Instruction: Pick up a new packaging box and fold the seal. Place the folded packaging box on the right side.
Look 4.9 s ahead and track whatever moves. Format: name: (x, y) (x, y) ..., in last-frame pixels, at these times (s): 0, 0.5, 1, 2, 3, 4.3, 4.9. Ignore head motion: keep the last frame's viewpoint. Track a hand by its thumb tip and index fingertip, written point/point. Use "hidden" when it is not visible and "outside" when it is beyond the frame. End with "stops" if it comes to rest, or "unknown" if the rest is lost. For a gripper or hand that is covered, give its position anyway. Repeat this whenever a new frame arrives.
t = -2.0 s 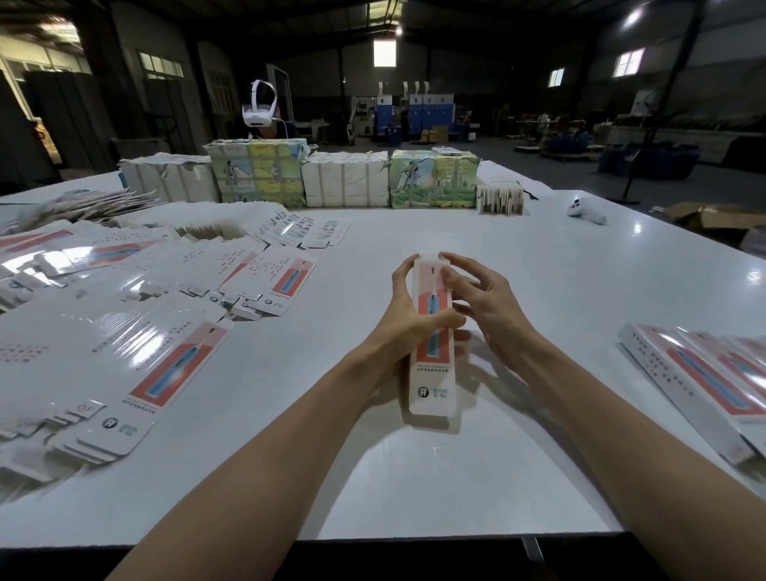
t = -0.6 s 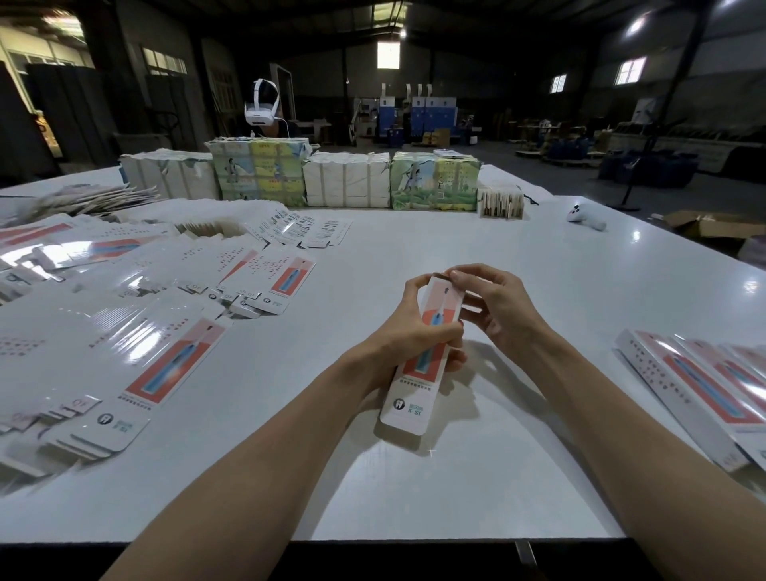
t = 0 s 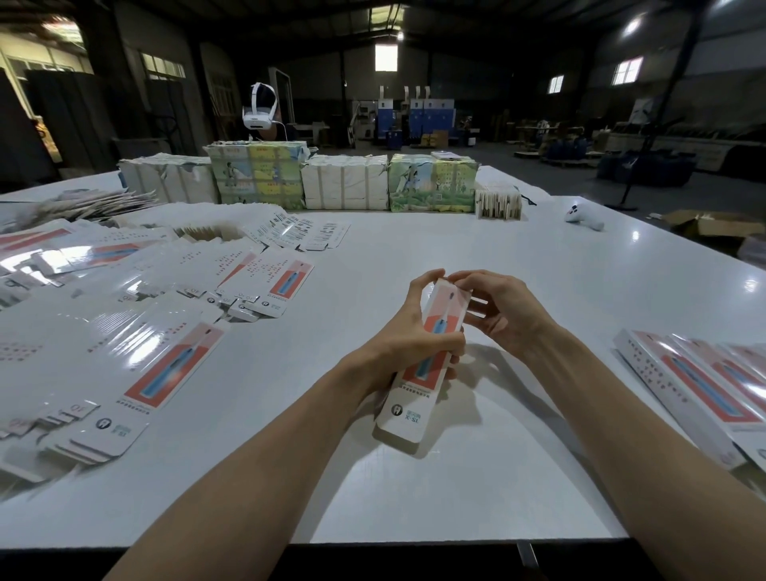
white and red toothbrush box: (424, 359) (413, 353) (420, 352) (592, 363) (683, 390) stops
white and red toothbrush box: (148, 379) (148, 379) (148, 379) (148, 379) (148, 379) (214, 326) (435, 345)
left hand: (466, 345)/(446, 273) (451, 331)/(424, 277) (454, 328)/(424, 277) (446, 291)/(459, 302) (407, 301)/(420, 302) (227, 307)/(205, 301) (420, 271)/(450, 315)
right hand: (462, 287)/(449, 283) (443, 281)/(440, 281) (445, 279)/(440, 280) (560, 360)/(571, 322) (438, 308)/(431, 288) (437, 312)/(420, 302) (449, 275)/(442, 261)

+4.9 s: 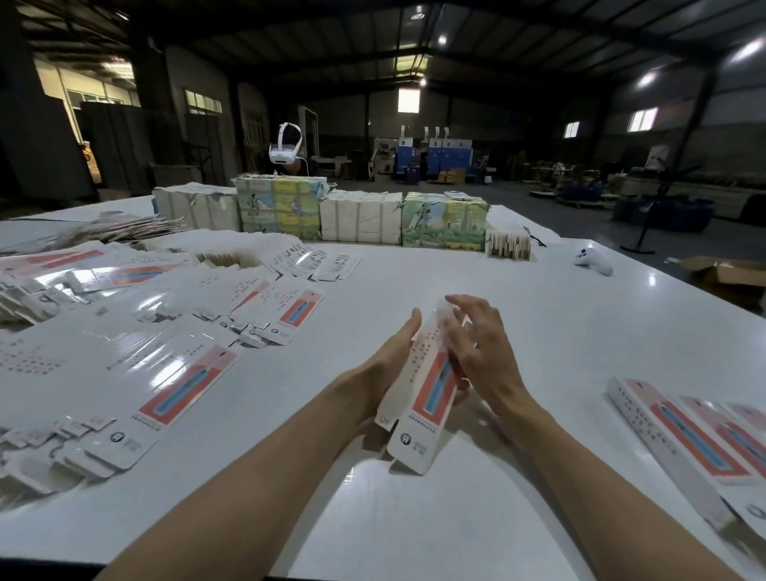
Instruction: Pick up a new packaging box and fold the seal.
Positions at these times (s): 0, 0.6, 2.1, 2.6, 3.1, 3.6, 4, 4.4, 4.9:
white and red toothbrush box: (425, 386) (428, 386) (433, 369) (418, 376) (414, 388) (415, 389) (415, 392) (415, 394) (405, 388)
right hand: (450, 315)/(444, 300) (444, 316)/(450, 321) (440, 311)/(448, 288) (437, 318)/(437, 307) (459, 322)/(451, 317) (462, 317)/(452, 318) (460, 323)/(455, 323) (459, 325)/(453, 327) (444, 322)/(441, 321)

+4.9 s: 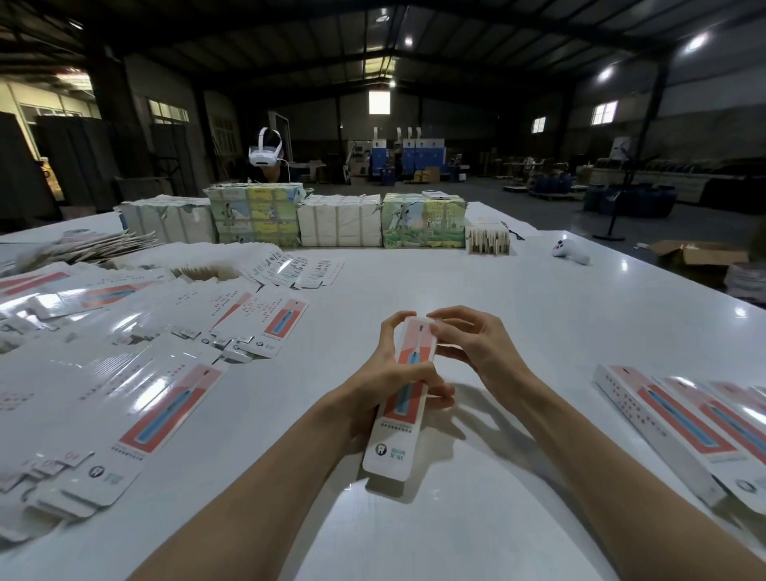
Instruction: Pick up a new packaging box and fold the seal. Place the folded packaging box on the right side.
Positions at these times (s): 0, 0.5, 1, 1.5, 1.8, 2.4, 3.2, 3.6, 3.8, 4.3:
white and red toothbrush box: (402, 398) (411, 396) (425, 381) (590, 410) (671, 428) stops
white and red toothbrush box: (142, 423) (142, 423) (142, 423) (142, 423) (142, 423) (142, 423) (142, 423) (108, 427) (128, 408) (362, 386)
left hand: (446, 378)/(416, 316) (447, 375)/(415, 321) (395, 306)/(430, 329) (417, 322)/(439, 338) (442, 338)/(451, 343) (395, 344)/(405, 333) (207, 383)/(169, 344) (206, 393)/(145, 364) (203, 366)/(179, 361) (382, 320)/(392, 337)
right hand: (433, 323)/(430, 322) (437, 324)/(429, 326) (393, 362)/(410, 345) (541, 398)/(554, 369) (614, 412)/(629, 380) (419, 340)/(420, 332) (419, 351)/(407, 341) (421, 353)/(406, 342) (418, 353)/(404, 342) (434, 324)/(424, 314)

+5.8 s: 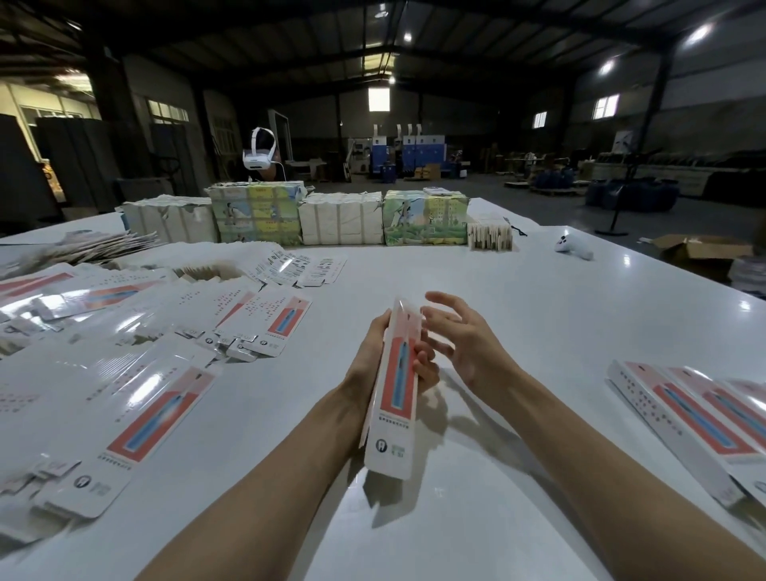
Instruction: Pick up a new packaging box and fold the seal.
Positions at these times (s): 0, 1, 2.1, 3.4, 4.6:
white and red toothbrush box: (396, 387) (407, 376) (408, 393) (399, 388) (639, 420)
left hand: (406, 312)/(429, 346) (441, 346)/(406, 296) (454, 369)/(432, 321) (450, 366)/(421, 315) (434, 332)/(439, 330)
right hand: (424, 311)/(421, 304) (420, 318)/(416, 302) (448, 309)/(435, 318) (439, 318)/(428, 318) (610, 420)/(615, 381)

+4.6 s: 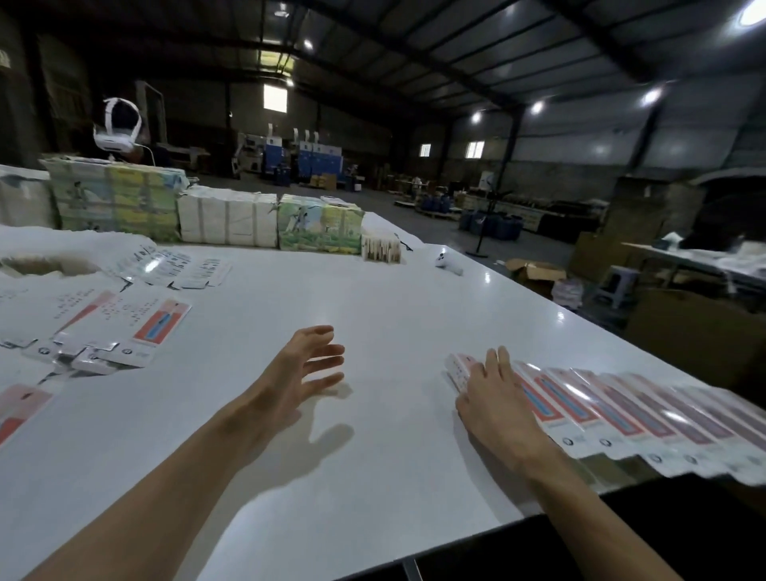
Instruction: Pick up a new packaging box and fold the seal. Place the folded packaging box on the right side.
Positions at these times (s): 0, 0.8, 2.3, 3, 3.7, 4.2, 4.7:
white and red toothbrush box: (14, 413) (14, 413) outside (308, 382) (305, 396) (298, 383) (317, 377)
left hand: (330, 334)/(334, 333) (280, 341)/(299, 339) outside (289, 309)/(329, 343) (300, 320)/(327, 349) (320, 316)/(329, 360) (286, 317)/(309, 328)
right hand: (472, 405)/(476, 373) (312, 342)/(303, 331) (311, 354)/(294, 352) (322, 317)/(317, 306) (326, 312)/(326, 332) (335, 301)/(316, 318) (321, 313)/(327, 299)

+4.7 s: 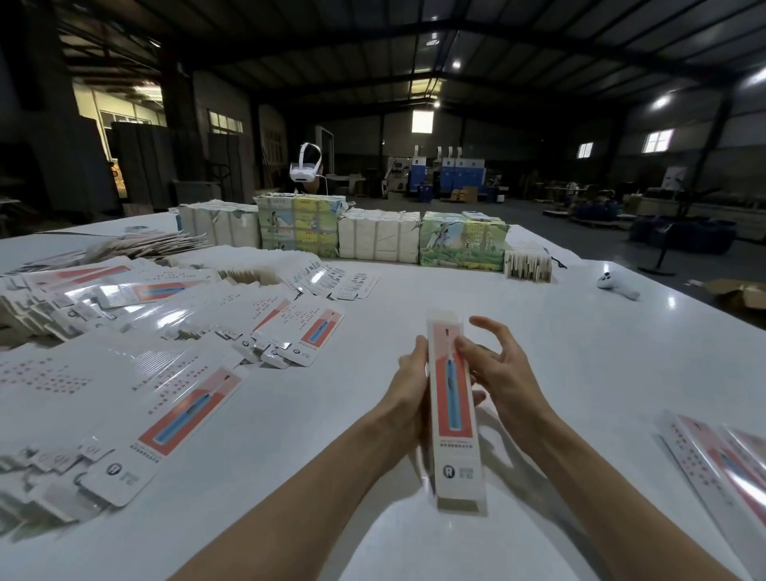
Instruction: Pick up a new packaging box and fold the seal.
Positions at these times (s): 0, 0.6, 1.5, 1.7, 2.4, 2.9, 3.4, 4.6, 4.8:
white and red toothbrush box: (452, 405) (447, 398) (439, 422) (439, 423) (439, 426) (440, 430) (434, 424) (483, 410) (570, 443)
left hand: (425, 337)/(447, 351) (488, 378)/(433, 312) (484, 407)/(462, 344) (482, 412)/(462, 350) (481, 415)/(459, 337) (484, 414)/(461, 340) (476, 405)/(450, 337) (431, 332)/(452, 347) (447, 342)/(469, 361)
right hand: (460, 337)/(467, 322) (458, 341)/(461, 316) (482, 342)/(465, 345) (480, 345)/(467, 341) (479, 348)/(466, 349) (482, 350)/(466, 347) (467, 352)/(459, 350) (459, 397)/(462, 376) (543, 429)/(555, 399)

